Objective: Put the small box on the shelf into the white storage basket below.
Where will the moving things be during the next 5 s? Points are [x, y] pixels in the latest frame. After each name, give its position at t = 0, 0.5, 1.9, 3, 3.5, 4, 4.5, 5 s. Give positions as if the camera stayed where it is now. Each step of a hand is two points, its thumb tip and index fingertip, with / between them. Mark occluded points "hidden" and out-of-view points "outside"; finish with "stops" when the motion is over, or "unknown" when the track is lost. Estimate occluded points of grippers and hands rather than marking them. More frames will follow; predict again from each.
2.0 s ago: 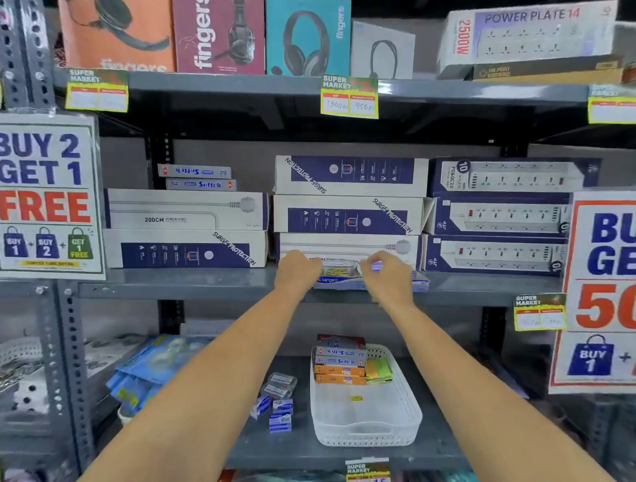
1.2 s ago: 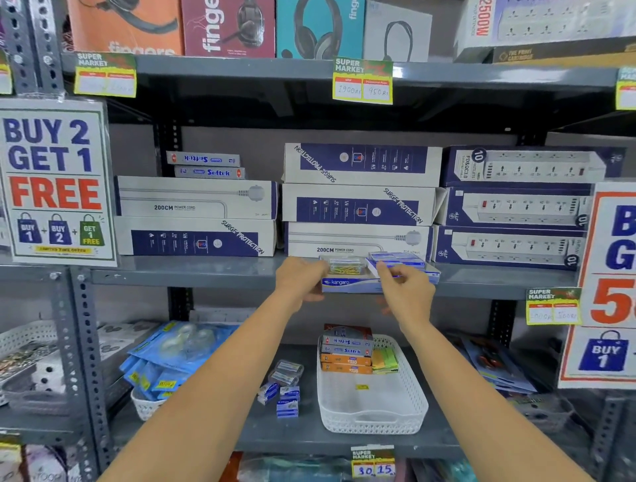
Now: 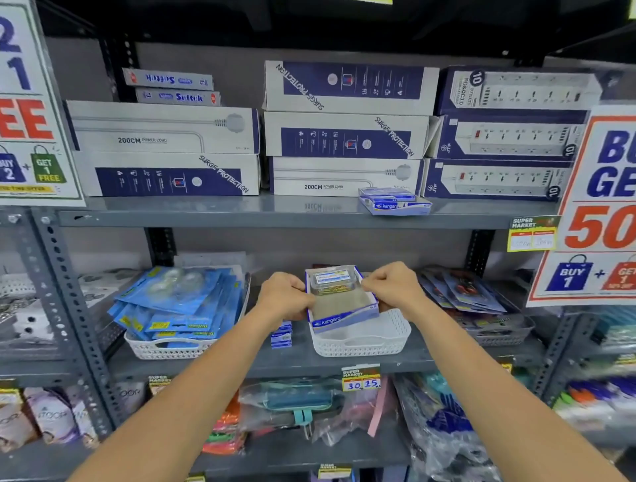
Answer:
Kangaro cardboard tray with clear case: [339, 297] [341, 299] [341, 325] stops
Kangaro cardboard tray of staple boxes: [395, 202] [395, 202] [395, 202] [395, 202] [401, 202] [408, 215] [386, 269] [378, 306]
left hand: [309, 305]/[313, 299] [317, 309]/[319, 303] [318, 323]/[317, 319] [366, 168]/[356, 178] [376, 192]/[377, 199] [370, 205]/[379, 215] [355, 261]/[365, 265] [359, 315]/[360, 301]
right hand: [365, 286]/[371, 293] [367, 299]/[361, 300] [359, 331]/[359, 328] [431, 171]/[430, 184] [418, 190]/[422, 200] [438, 212]/[437, 214] [428, 274]/[413, 270] [400, 300]/[395, 295]

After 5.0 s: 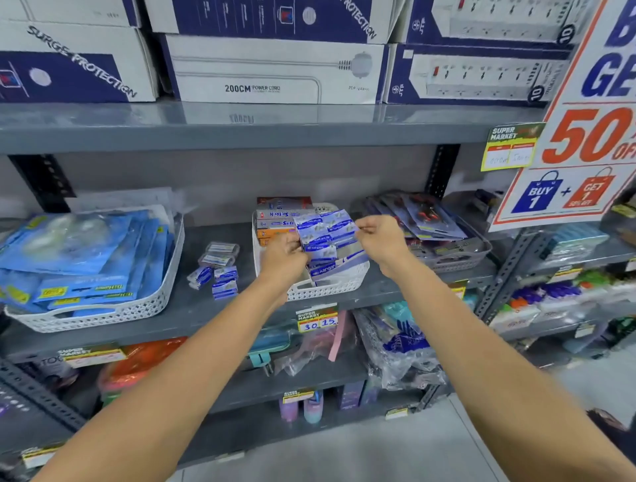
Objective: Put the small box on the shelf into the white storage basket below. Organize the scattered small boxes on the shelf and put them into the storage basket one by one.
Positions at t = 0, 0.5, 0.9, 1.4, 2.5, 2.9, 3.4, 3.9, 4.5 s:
Kangaro cardboard tray of staple boxes: [331, 244] [331, 247] [330, 261] [329, 259] [330, 266] [330, 266] stops
left hand: [309, 256]/[309, 240] [318, 257]/[309, 240] [320, 264]/[316, 252] [320, 277]/[330, 273] [300, 246]/[306, 238] [300, 254]/[308, 246] [253, 244]/[261, 237] [198, 301]/[196, 295] [207, 298]/[194, 277]
right hand: [357, 235]/[351, 229] [361, 251]/[355, 250] [357, 257]/[350, 253] [355, 259]/[347, 252] [351, 241]/[339, 238] [348, 249]/[332, 246] [319, 233]/[316, 230] [226, 274]/[230, 264] [223, 288]/[220, 278]

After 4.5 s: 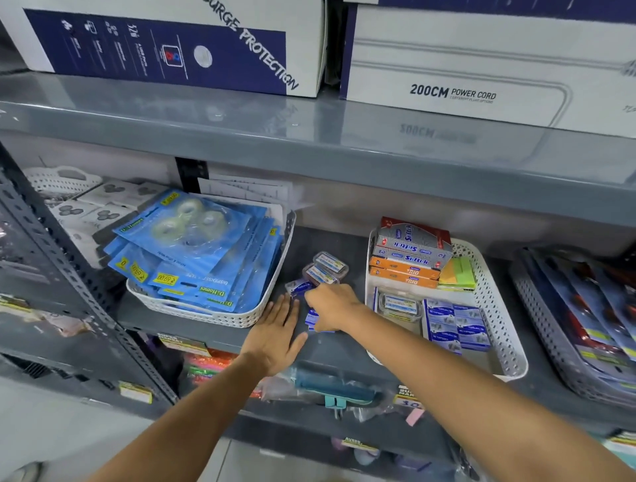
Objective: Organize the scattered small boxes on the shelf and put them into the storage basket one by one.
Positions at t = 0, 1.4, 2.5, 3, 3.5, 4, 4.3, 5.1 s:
small blue staple box: [312, 320] [470, 339] [476, 351] hidden hidden hidden hidden hidden
small blue staple box: [326, 303] [326, 303] [326, 303] [326, 303] [322, 309] [324, 307] [321, 310] [405, 292]
left hand: [301, 327]/[293, 296] [332, 368]/[302, 300] stops
right hand: [321, 323]/[319, 308] [471, 360]/[471, 339] [477, 367]/[480, 344] [353, 291]/[359, 282] [329, 320]/[328, 305] [325, 316]/[328, 300] [325, 318]/[325, 304] [401, 305]/[401, 287]

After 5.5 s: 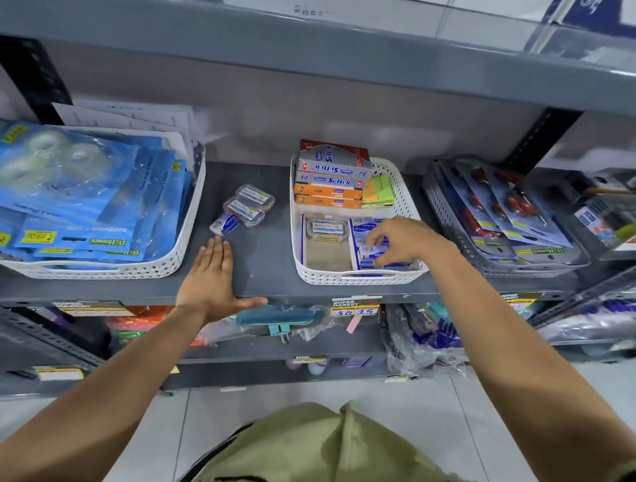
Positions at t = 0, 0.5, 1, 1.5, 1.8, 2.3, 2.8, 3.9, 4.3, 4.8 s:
small blue staple box: [376, 248] [374, 260] [370, 262] hidden hidden hidden hidden hidden hidden hidden
small blue staple box: [225, 224] [225, 224] [225, 224] [225, 224] [225, 224] [218, 230] [228, 238] [393, 258] [395, 260] [400, 261]
right hand: [373, 264]/[368, 248] [382, 265]/[373, 258] [384, 268]/[383, 266] [302, 216]/[306, 212] [249, 221]/[236, 204] [235, 226]/[221, 219] [239, 241]/[232, 228] [399, 269]/[390, 251] [406, 266]/[397, 253] [402, 270]/[396, 256]

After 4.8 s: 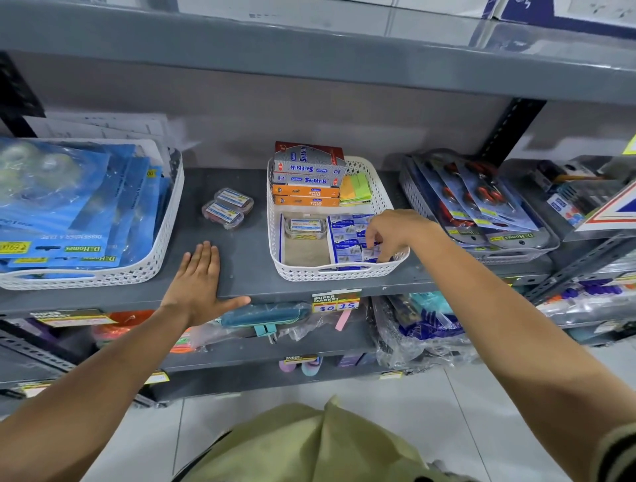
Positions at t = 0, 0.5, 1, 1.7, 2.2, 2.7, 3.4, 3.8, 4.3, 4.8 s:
clear plastic case of clips: [223, 214] [223, 214] [223, 214] [222, 215] [224, 223] [232, 214] [297, 215] [305, 242] [306, 243] [296, 240]
left hand: [247, 296]/[214, 245] [248, 297]/[213, 245] [234, 293]/[203, 245] [236, 293]/[201, 245] [235, 293]/[200, 244] [234, 294]/[200, 245] [234, 293]/[201, 245] [235, 293]/[200, 243] [237, 294]/[204, 245] [237, 294]/[211, 239]
right hand: [377, 262]/[372, 249] [380, 260]/[378, 255] [350, 240]/[356, 236] [226, 230]/[227, 211] [227, 235]/[226, 220] [236, 201]/[232, 213] [309, 217]/[301, 210] [318, 251]/[307, 239] [302, 239]/[305, 233] [236, 209]/[238, 196]

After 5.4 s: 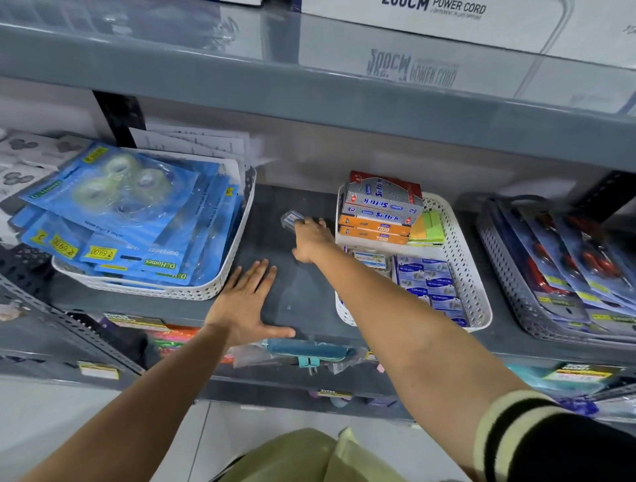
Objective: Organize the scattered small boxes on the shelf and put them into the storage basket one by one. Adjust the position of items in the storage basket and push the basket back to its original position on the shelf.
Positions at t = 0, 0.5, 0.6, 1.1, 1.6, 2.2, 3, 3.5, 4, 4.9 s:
clear plastic case of clips: [293, 221] [288, 253] [285, 250] [333, 248] [372, 282] [369, 298] stops
left hand: [293, 330]/[274, 264] [293, 330]/[273, 263] [293, 329]/[273, 263] [292, 330]/[273, 264] [293, 329]/[273, 262] [293, 328]/[273, 262] [294, 328]/[274, 261] [294, 330]/[274, 262] [357, 280]/[345, 230] [372, 310]/[388, 283]
right hand: [296, 250]/[299, 221] [285, 254]/[289, 249] [281, 244]/[283, 246] [341, 238]/[328, 247] [378, 294]/[375, 277] [382, 313]/[378, 296] [372, 311]/[368, 302] [373, 308]/[362, 291] [437, 317]/[427, 276] [436, 317]/[413, 286]

